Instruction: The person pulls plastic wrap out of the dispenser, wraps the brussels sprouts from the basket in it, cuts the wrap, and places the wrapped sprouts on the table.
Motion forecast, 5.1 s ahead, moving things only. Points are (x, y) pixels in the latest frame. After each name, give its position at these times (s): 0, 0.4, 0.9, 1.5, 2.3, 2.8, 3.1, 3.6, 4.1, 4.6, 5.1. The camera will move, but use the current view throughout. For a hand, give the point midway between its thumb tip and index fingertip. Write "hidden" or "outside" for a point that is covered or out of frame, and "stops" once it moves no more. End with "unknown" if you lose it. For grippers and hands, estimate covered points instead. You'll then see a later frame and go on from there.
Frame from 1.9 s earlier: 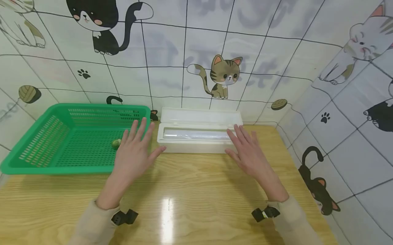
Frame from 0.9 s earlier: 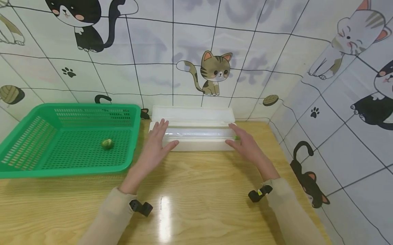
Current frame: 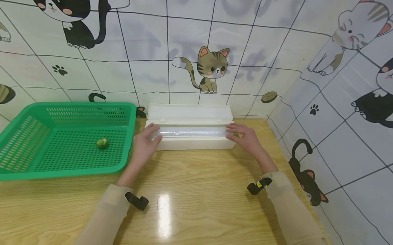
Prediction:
clear plastic wrap sheet: (193, 133) (193, 133) (192, 132) (192, 132) (192, 130) (194, 129) (194, 129) (195, 127) (196, 126) stops
left hand: (162, 132) (162, 132) (161, 132) (159, 133) (162, 132) (164, 133) (164, 132) (164, 126) (164, 120) (163, 117) (163, 116)
right hand: (229, 133) (229, 135) (228, 134) (230, 133) (230, 121) (230, 119) (230, 119) (231, 119) (232, 118) (233, 117) (235, 115)

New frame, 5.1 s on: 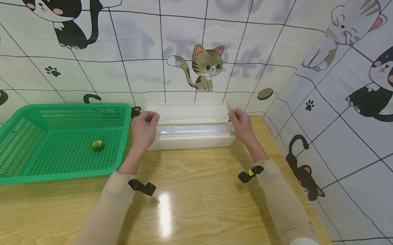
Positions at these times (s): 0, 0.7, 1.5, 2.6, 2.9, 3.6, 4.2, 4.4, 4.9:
clear plastic wrap sheet: (193, 124) (195, 124) (194, 123) (195, 123) (195, 123) (197, 128) (198, 139) (198, 144) (200, 154)
left hand: (159, 116) (160, 113) (159, 114) (158, 115) (157, 114) (154, 121) (152, 145) (152, 155) (152, 176)
right hand: (232, 113) (235, 113) (236, 117) (241, 119) (243, 119) (254, 127) (260, 152) (262, 161) (264, 175)

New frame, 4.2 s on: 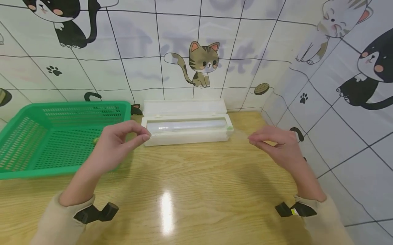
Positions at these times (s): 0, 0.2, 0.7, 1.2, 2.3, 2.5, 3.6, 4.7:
clear plastic wrap sheet: (194, 132) (194, 137) (196, 146) (194, 156) (192, 162) (192, 162) (189, 162) (188, 162)
left hand: (150, 138) (150, 148) (151, 167) (154, 185) (164, 190) (163, 190) (148, 181) (97, 118)
right hand: (254, 144) (256, 152) (258, 165) (252, 184) (233, 186) (232, 186) (235, 193) (235, 193)

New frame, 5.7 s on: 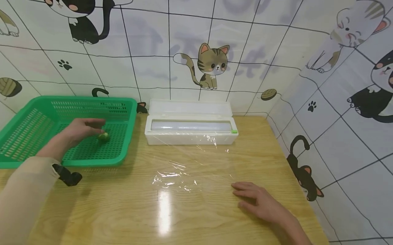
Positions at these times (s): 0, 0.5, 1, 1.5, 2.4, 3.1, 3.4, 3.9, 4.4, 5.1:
green brussels sprout: (104, 137) (105, 137) (104, 137) (106, 133) (132, 121) (188, 164) (194, 169) (195, 167) (192, 165) (192, 165)
left hand: (106, 127) (106, 131) (106, 134) (108, 132) (134, 122) (190, 165) (197, 171) (198, 170) (192, 168) (162, 182)

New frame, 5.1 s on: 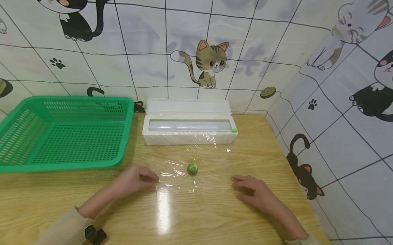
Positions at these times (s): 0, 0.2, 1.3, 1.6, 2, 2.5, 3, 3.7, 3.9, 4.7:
clear plastic wrap sheet: (193, 162) (193, 162) (193, 160) (194, 157) (193, 154) stops
left hand: (160, 184) (158, 190) (157, 178) (157, 171) (156, 161) (158, 160) (158, 163) (154, 165) (153, 164) (188, 162)
right hand: (237, 192) (237, 191) (240, 182) (241, 171) (238, 159) (235, 159) (233, 161) (241, 162) (239, 162) (206, 161)

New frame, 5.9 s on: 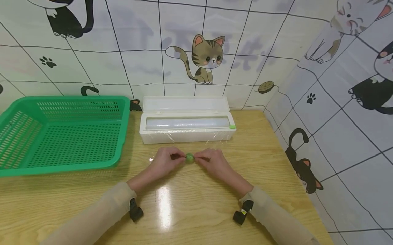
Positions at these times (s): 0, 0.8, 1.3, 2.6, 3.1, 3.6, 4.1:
green brussels sprout: (190, 158) (188, 157) (188, 156) (187, 153) (187, 150) stops
left hand: (188, 160) (186, 155) (184, 158) (185, 156) (186, 152) stops
right hand: (196, 159) (196, 158) (194, 158) (193, 153) (192, 152) stops

